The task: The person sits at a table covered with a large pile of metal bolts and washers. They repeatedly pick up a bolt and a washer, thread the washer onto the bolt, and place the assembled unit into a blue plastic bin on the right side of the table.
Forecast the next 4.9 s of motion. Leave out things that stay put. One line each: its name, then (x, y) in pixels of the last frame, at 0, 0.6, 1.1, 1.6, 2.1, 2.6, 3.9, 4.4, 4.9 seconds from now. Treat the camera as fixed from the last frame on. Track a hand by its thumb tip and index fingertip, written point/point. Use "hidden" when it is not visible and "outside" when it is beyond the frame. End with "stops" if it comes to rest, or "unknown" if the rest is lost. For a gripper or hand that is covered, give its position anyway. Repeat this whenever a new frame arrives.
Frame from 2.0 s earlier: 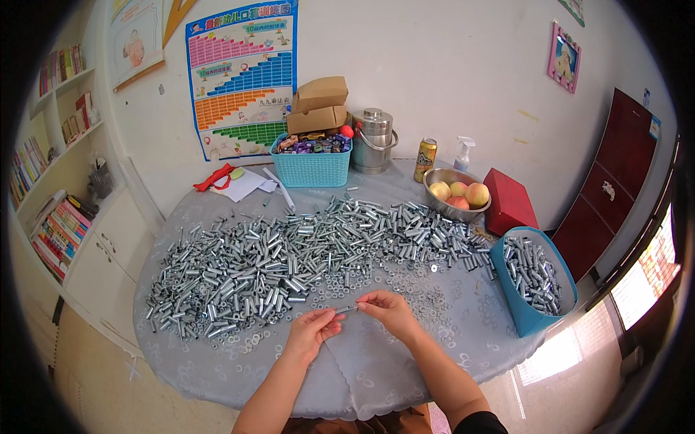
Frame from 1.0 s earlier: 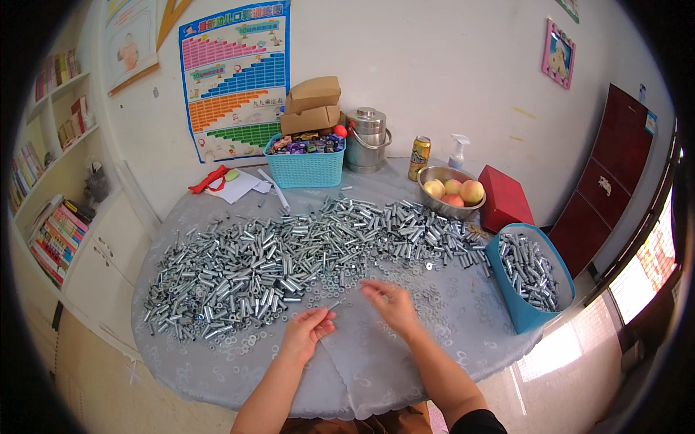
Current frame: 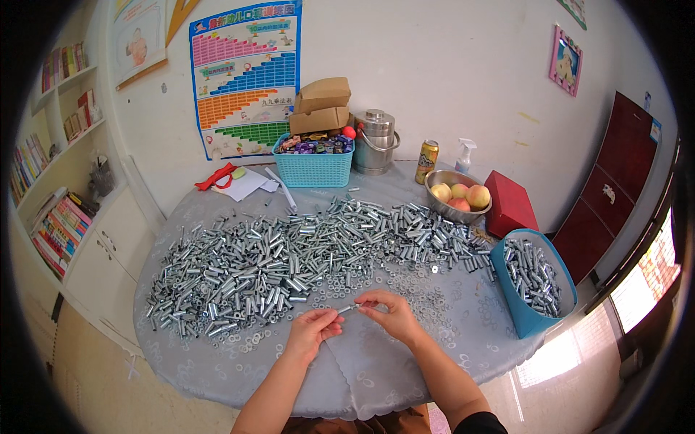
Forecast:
metal expansion bolt: (344, 310) (343, 307) (348, 311) (407, 274) (524, 248) hidden hidden hidden hidden
left hand: (331, 313)/(335, 312) (331, 311)/(333, 309) (336, 314)/(337, 309) (327, 308)/(330, 299) (320, 303)/(325, 300) (314, 302)/(318, 298) (341, 312)/(341, 301) (325, 306)/(327, 302) (336, 313)/(339, 309)
right hand: (362, 309)/(359, 299) (367, 299)/(360, 307) (370, 297)/(362, 304) (406, 279)/(407, 269) (520, 253)/(521, 250) (382, 266)/(379, 261) (353, 315)/(351, 306) (364, 313)/(362, 300) (359, 315)/(356, 303)

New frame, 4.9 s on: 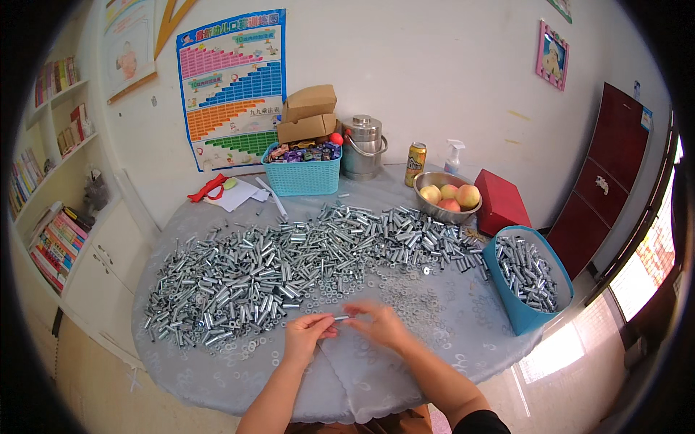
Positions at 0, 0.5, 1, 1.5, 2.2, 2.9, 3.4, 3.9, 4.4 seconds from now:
small metal washer: hidden hidden (381, 307) (381, 308) (372, 306) (366, 308) (363, 308) (350, 311) (348, 312)
right hand: (351, 319)/(348, 308) (398, 311)/(403, 304) (384, 310)/(385, 302) (383, 309)/(386, 302) (376, 307)/(375, 301) (373, 313)/(373, 305) (366, 310)/(369, 306) (354, 315)/(357, 311) (354, 312)/(352, 307)

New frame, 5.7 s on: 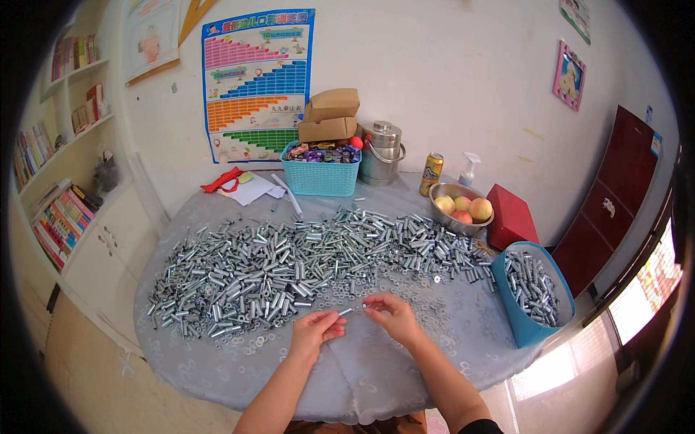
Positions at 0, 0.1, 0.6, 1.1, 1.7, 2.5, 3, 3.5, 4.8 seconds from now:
metal expansion bolt: (345, 311) (346, 314) (350, 315) (350, 315) (482, 265) hidden hidden hidden hidden
metal expansion bolt: hidden hidden hidden hidden hidden hidden hidden (365, 257) (349, 312)
metal sleeve: hidden hidden hidden hidden hidden (411, 260) (406, 265) hidden (372, 302)
left hand: (335, 314)/(337, 314) (335, 316)/(338, 315) (338, 318)/(341, 316) (338, 317)/(340, 315) (329, 311)/(332, 305) (320, 307)/(324, 304) (326, 308)/(331, 305) (328, 309)/(333, 306) (333, 315)/(336, 312)
right hand: (367, 312)/(366, 303) (364, 315)/(362, 306) (372, 306)/(366, 315) (376, 304)/(366, 311) (481, 271)/(482, 266) (406, 266)/(413, 258) (406, 273)/(407, 261) (366, 261)/(370, 254) (375, 305)/(372, 295)

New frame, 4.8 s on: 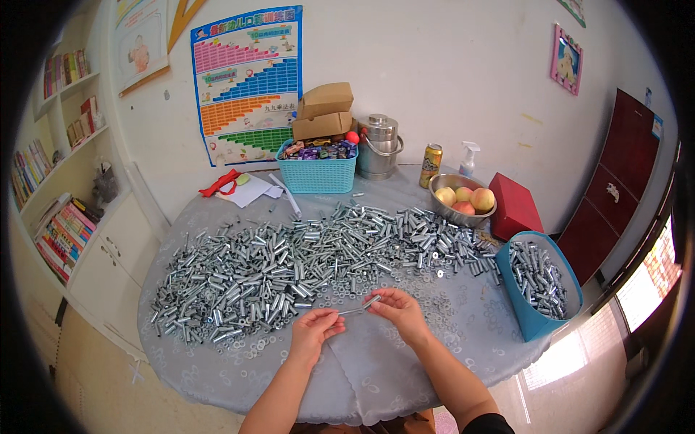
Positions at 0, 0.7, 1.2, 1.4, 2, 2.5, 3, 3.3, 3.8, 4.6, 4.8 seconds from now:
metal sleeve: (372, 301) (361, 314) hidden hidden hidden hidden hidden hidden hidden hidden hidden
small metal washer: hidden hidden hidden hidden (378, 310) (367, 307) (359, 312) hidden hidden hidden hidden
right hand: (376, 304)/(373, 293) (361, 321)/(358, 310) (390, 303)/(390, 297) (381, 312)/(384, 308) (380, 313)/(380, 304) (371, 309)/(371, 304) (363, 314)/(361, 307) (366, 314)/(366, 306) (368, 304)/(366, 301) (379, 298)/(378, 288) (377, 301)/(377, 289)

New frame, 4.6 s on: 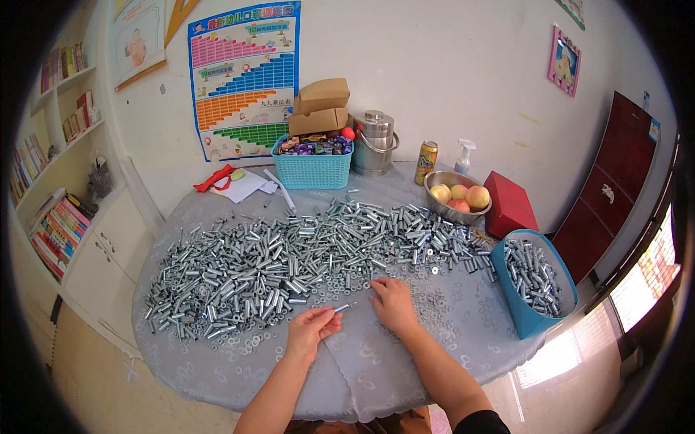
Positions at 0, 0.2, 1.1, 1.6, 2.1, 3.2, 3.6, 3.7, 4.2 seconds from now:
metal expansion bolt: (342, 308) (340, 307) (341, 307) (345, 312) (343, 307) (459, 260) (544, 267) hidden hidden
right hand: (374, 295)/(372, 285) (371, 298)/(371, 285) (364, 302)/(364, 295) (360, 309)/(359, 309) (366, 299)/(359, 309) (460, 263)/(461, 257) (542, 269)/(544, 260) (518, 264)/(518, 256) (393, 263)/(396, 259)

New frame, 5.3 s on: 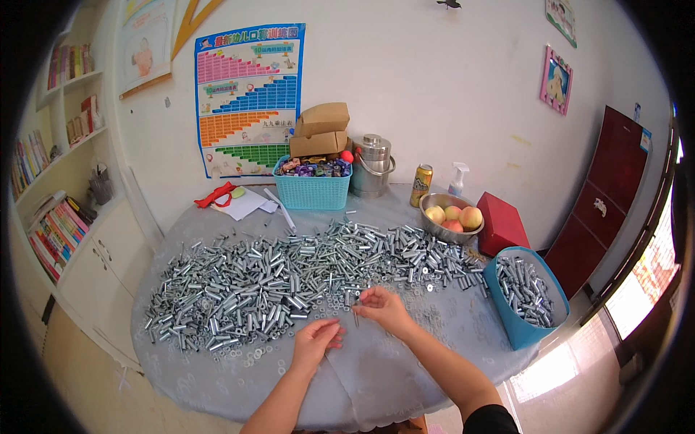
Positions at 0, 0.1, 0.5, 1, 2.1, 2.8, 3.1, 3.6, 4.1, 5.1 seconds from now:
metal expansion bolt: (355, 317) (356, 330) (338, 328) (342, 329) stops
metal sleeve: (359, 301) (358, 313) (354, 317) (349, 331) hidden hidden hidden hidden hidden hidden
small metal washer: hidden hidden hidden hidden hidden (398, 307) (373, 315) (359, 323) (358, 323) hidden
right hand: (356, 308)/(360, 300) (358, 321)/(360, 313) (356, 328)/(356, 319) (353, 337)/(353, 327) (409, 307)/(411, 302) (401, 310)/(403, 306) (377, 316)/(378, 313) (363, 325)/(363, 322) stops

